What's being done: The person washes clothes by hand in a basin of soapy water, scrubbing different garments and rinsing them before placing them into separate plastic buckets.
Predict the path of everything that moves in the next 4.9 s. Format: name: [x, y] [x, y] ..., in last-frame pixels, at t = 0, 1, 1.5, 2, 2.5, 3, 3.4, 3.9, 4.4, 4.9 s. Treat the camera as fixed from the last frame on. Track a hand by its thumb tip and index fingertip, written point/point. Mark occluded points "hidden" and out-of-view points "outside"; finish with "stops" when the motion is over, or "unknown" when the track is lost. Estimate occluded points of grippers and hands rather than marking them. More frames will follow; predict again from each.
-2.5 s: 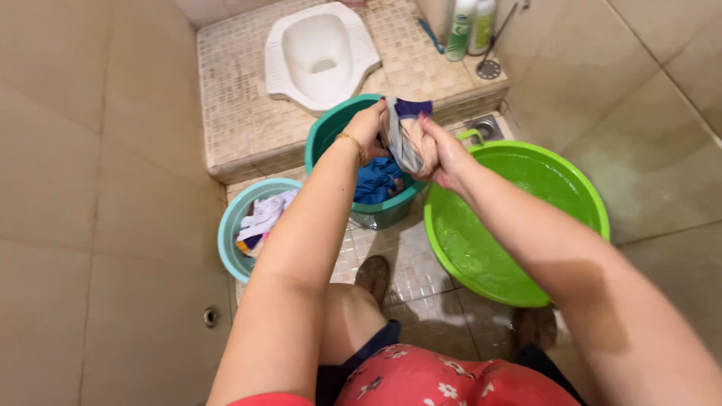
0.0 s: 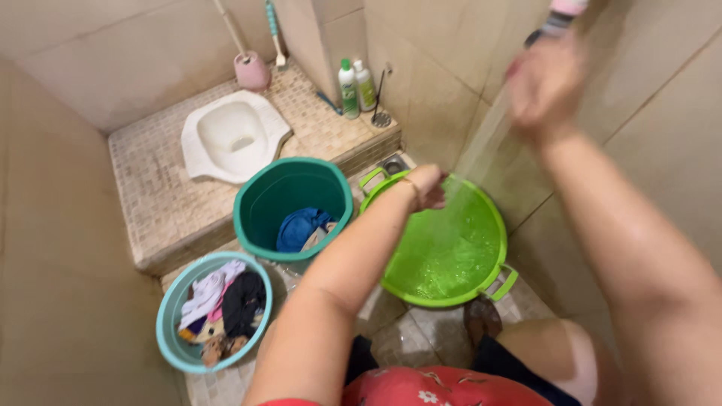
tan garment: [222, 348] [222, 348] [222, 348] [222, 348] [222, 348] hidden hidden hidden [208, 366] [214, 367]
left hand: [446, 172]/[446, 179] [463, 141]/[468, 146] [479, 128]/[485, 135] [468, 152]/[474, 157] [391, 210]/[390, 218] [312, 248]/[305, 254] [263, 265]/[257, 275] [236, 288]/[233, 296] [229, 342]/[230, 341] [232, 345]/[231, 342]

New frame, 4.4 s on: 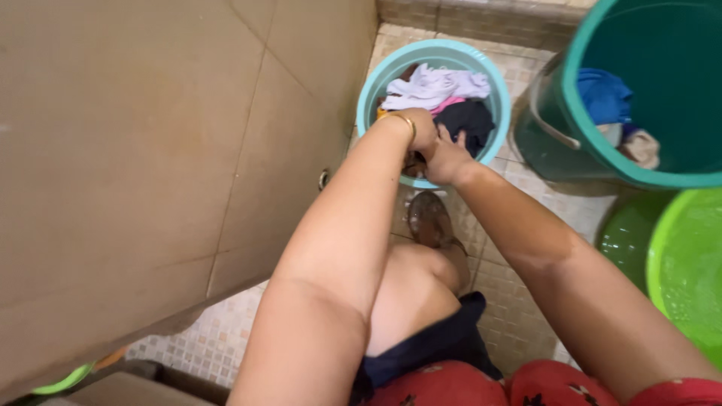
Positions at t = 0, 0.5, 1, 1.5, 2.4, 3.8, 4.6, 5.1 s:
tan garment: [414, 166] [408, 164] [488, 174] outside outside outside outside outside
black garment: [467, 123] [464, 125] [529, 166] outside outside outside stops
left hand: [425, 146]/[421, 143] [421, 149]/[418, 142] [472, 175]/[483, 130] [682, 232]/outside outside outside outside [694, 221]/[693, 203]
right hand: [424, 171]/[416, 145] [418, 166]/[415, 150] [512, 159]/[515, 154] outside outside outside outside [716, 262]/[717, 260]

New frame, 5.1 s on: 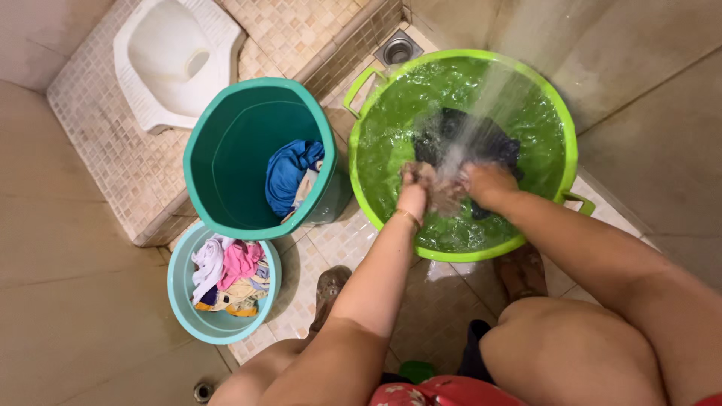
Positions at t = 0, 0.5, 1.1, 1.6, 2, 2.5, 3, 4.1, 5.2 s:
tan garment: [444, 189] [470, 175] [461, 188] [458, 175] [473, 166] [448, 162] [445, 165] [433, 183] [441, 182]
left hand: [423, 179]/[416, 165] [445, 188]/[437, 171] [422, 180]/[427, 162] [423, 189]/[420, 190] [384, 144]/[377, 143] [412, 183]/[419, 167] [411, 145]/[433, 167] [422, 155]/[437, 148] [424, 164]/[438, 159]
right hand: [462, 182]/[466, 177] [493, 163]/[486, 153] [489, 164]/[485, 160] [494, 176]/[491, 166] [546, 120]/[552, 103] [492, 167]/[487, 131] [464, 171]/[469, 154] [419, 222]/[426, 215] [443, 177]/[451, 175]

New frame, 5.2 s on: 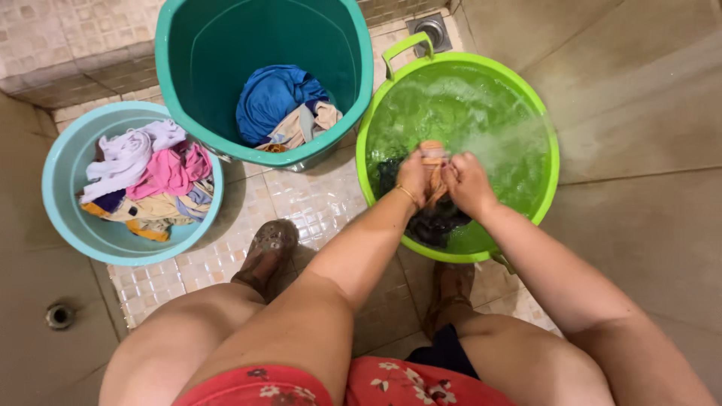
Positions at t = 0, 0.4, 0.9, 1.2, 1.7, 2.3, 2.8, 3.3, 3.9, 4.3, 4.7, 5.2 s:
tan garment: [434, 171] [444, 184] [434, 187] [443, 192] [429, 184] [425, 173] [425, 188] [424, 169] [451, 176] [442, 158] [427, 146] [435, 170]
left hand: [422, 148]/[438, 149] [439, 166]/[449, 172] [425, 165]/[440, 168] [429, 164]/[446, 172] [419, 162]/[438, 162] [416, 153]/[440, 156] [414, 160]/[426, 162] [414, 154]/[432, 156] [416, 169]/[413, 152] [410, 183]/[416, 156] [413, 127]/[433, 137] [423, 147]/[429, 143]
right hand: [443, 167]/[451, 169] [455, 191]/[457, 182] [446, 168]/[451, 169] [460, 181]/[463, 179] [425, 187]/[427, 176] [418, 193]/[421, 195] [434, 183]/[439, 185] [403, 184]/[409, 180] [487, 174]/[484, 165] [453, 188]/[462, 175] [420, 192]/[426, 180] [448, 166]/[454, 160]

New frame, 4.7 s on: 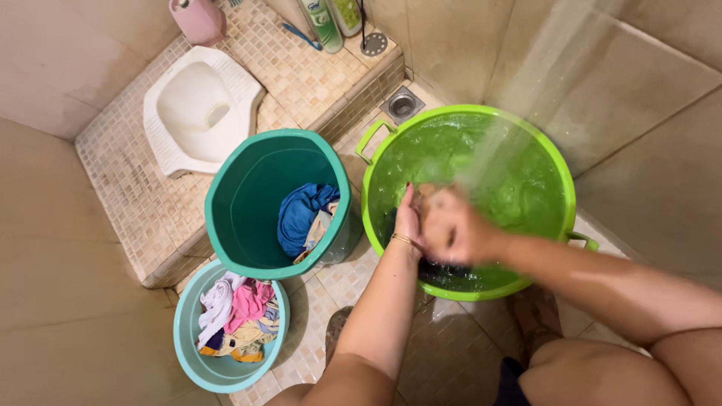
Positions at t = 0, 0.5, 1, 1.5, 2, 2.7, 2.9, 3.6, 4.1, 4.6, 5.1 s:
tan garment: [432, 205] [461, 215] [443, 211] [467, 217] [447, 210] [478, 200] [473, 197] [442, 196] [470, 210] [478, 182] [462, 202]
left hand: [417, 191]/[440, 191] [437, 202]/[444, 195] [430, 192]/[448, 195] [444, 205]/[455, 204] [439, 199]/[457, 196] [428, 198]/[428, 186] [424, 185]/[425, 175] [422, 179]/[449, 181] [445, 206]/[455, 202] [444, 192]/[464, 190] [473, 227]/[472, 217]
right hand: [437, 250]/[437, 238] [472, 206]/[477, 198] [424, 246]/[433, 241] [469, 220]/[470, 209] [444, 200]/[448, 199] [504, 153]/[497, 140] [498, 165]/[494, 135] [438, 243]/[449, 240] [489, 197]/[492, 192] [503, 174]/[503, 168] [463, 213]/[464, 209]

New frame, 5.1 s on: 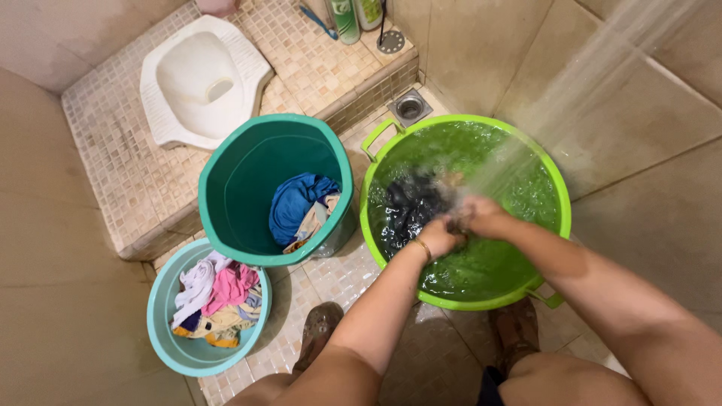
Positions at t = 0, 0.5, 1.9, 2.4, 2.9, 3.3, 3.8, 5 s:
tan garment: [457, 209] [511, 160] [481, 169] [499, 177] [490, 188] [489, 186] [481, 194] [464, 177]
left hand: [465, 235]/[465, 225] [478, 171]/[477, 155] [497, 147]/[495, 149] [487, 135]/[489, 134] [505, 145]/[512, 144] [510, 145]/[512, 146] [510, 151]/[513, 152] [481, 131]/[480, 144]
right hand: [457, 220]/[458, 216] [557, 165]/[549, 151] [455, 203]/[456, 190] [523, 165]/[474, 162] [509, 170]/[469, 170] [497, 175]/[470, 167] [484, 182]/[461, 179] [451, 203]/[444, 172]

